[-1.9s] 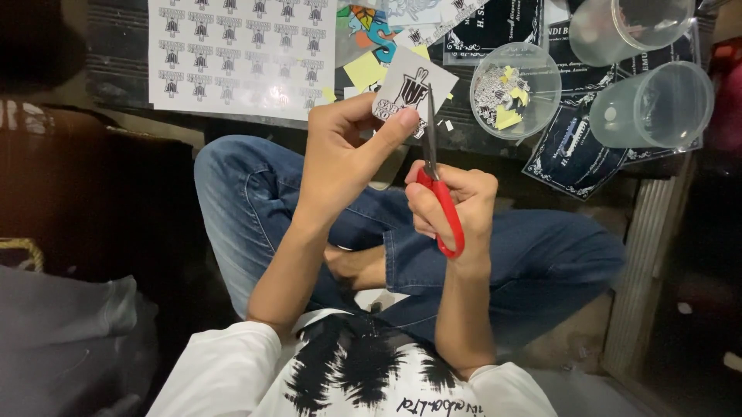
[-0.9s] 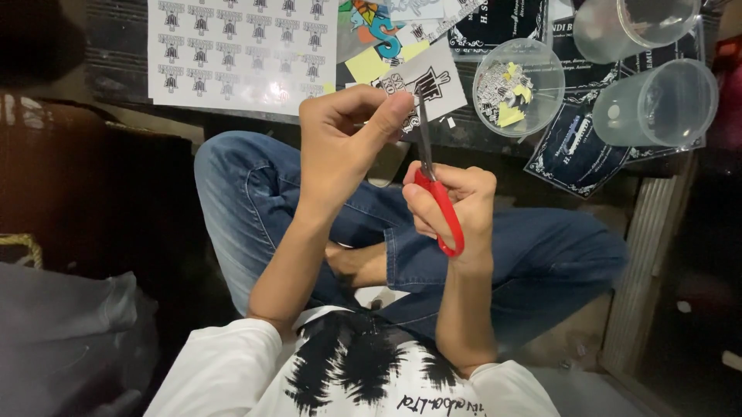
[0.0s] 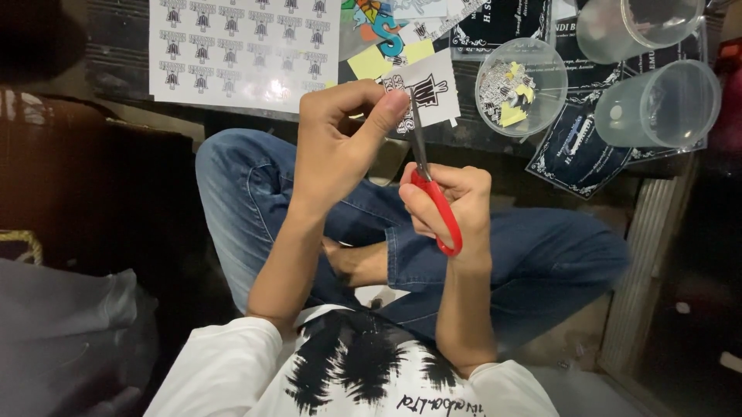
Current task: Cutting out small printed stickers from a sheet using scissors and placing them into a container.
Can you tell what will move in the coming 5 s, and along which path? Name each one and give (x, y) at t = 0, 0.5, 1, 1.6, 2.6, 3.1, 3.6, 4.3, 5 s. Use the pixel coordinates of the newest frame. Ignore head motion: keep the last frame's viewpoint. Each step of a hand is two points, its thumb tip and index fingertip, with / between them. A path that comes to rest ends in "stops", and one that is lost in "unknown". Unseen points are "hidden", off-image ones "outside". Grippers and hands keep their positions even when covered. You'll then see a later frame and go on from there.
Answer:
white sticker with black logo: (420, 93) (426, 91) (443, 85) (433, 88) (418, 97) (418, 98) (421, 104) (425, 105) (435, 99)
left hand: (403, 91)/(398, 126) (410, 92)/(404, 130) (429, 106)/(424, 134) (419, 97)/(409, 131) (405, 94)/(395, 131) (405, 95)/(397, 131) (408, 98)/(399, 137) (414, 103)/(404, 139) (415, 104)/(419, 119)
right hand: (403, 184)/(408, 202) (403, 180)/(403, 191) (414, 171)/(413, 201) (409, 174)/(411, 196) (404, 178)/(412, 199) (404, 178)/(411, 201) (406, 179)/(409, 197) (408, 175)/(409, 191) (416, 171)/(419, 199)

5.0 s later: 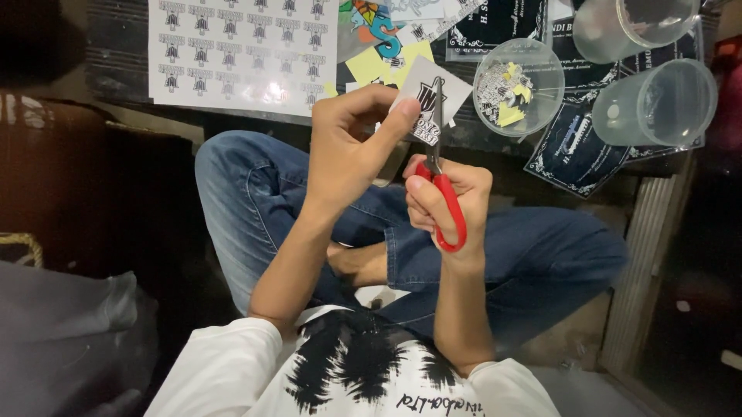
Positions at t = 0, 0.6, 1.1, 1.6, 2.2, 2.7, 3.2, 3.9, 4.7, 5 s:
white sticker with black logo: (430, 98) (431, 100) (431, 99) (433, 101) (424, 106) (427, 107) (423, 108) (416, 125) (426, 120) (425, 120)
left hand: (411, 104)/(415, 118) (419, 110)/(421, 112) (419, 110)/(422, 112) (425, 114)/(425, 115) (416, 110)/(421, 116) (419, 113)/(421, 122) (418, 108)/(423, 115) (412, 117)/(415, 123) (422, 114)/(429, 122) (420, 113)/(429, 122)
right hand: (412, 170)/(415, 198) (414, 175)/(412, 197) (412, 174)/(413, 201) (414, 169)/(417, 206) (408, 173)/(419, 207) (409, 167)/(418, 204) (407, 168)/(422, 207) (407, 178)/(431, 213) (409, 172)/(424, 208) (408, 170)/(423, 205)

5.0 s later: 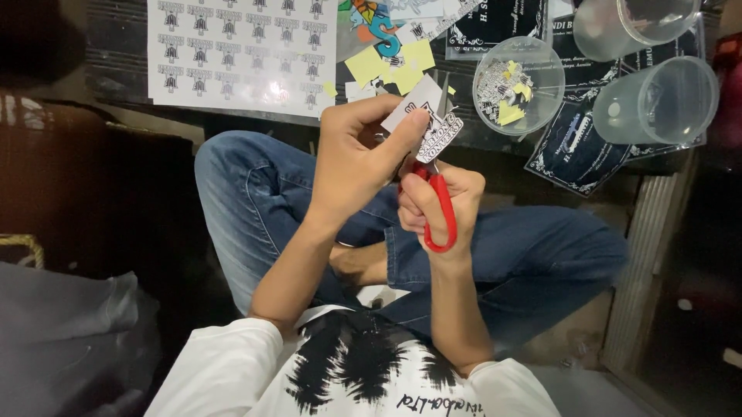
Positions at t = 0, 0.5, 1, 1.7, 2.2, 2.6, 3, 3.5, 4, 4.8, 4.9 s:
white sticker with black logo: (424, 120) (411, 122) (409, 121) (411, 127) (407, 129) (412, 125) (421, 121) (432, 117) (428, 119) (422, 114) (420, 115)
left hand: (420, 114)/(428, 122) (408, 112)/(409, 116) (406, 110)/(409, 109) (413, 119)/(415, 116) (412, 125)/(412, 126) (415, 117)/(418, 119) (418, 117)/(422, 121) (413, 137)/(410, 65) (426, 115)/(431, 107) (417, 111)/(423, 109) (415, 110)/(421, 107)
right hand: (408, 170)/(423, 205) (405, 174)/(424, 209) (406, 175)/(415, 200) (406, 177)/(418, 205) (407, 179)/(427, 207) (404, 169)/(430, 207) (400, 163)/(414, 201) (409, 163)/(411, 163) (404, 160)/(405, 187) (406, 158)/(420, 200) (406, 157)/(414, 195)

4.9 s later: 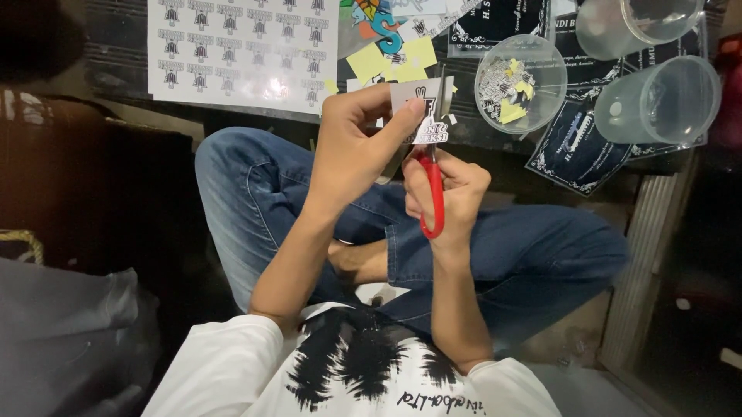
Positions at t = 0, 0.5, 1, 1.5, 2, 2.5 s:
red-handled scissors: (430, 156) (430, 156) (497, 123) (493, 120) (500, 116) (503, 137)
white sticker with black logo: (421, 111) (418, 113) (421, 140) (425, 122) (436, 105) (435, 109)
left hand: (415, 106)/(422, 103) (414, 108)/(421, 112) (420, 138)/(426, 150) (433, 136)/(438, 130) (444, 103)/(445, 106) (441, 108)/(437, 107)
right hand: (406, 154)/(414, 193) (405, 155)/(411, 184) (451, 117)/(476, 98) (448, 117)/(469, 100) (454, 114)/(476, 113) (450, 134)/(487, 108)

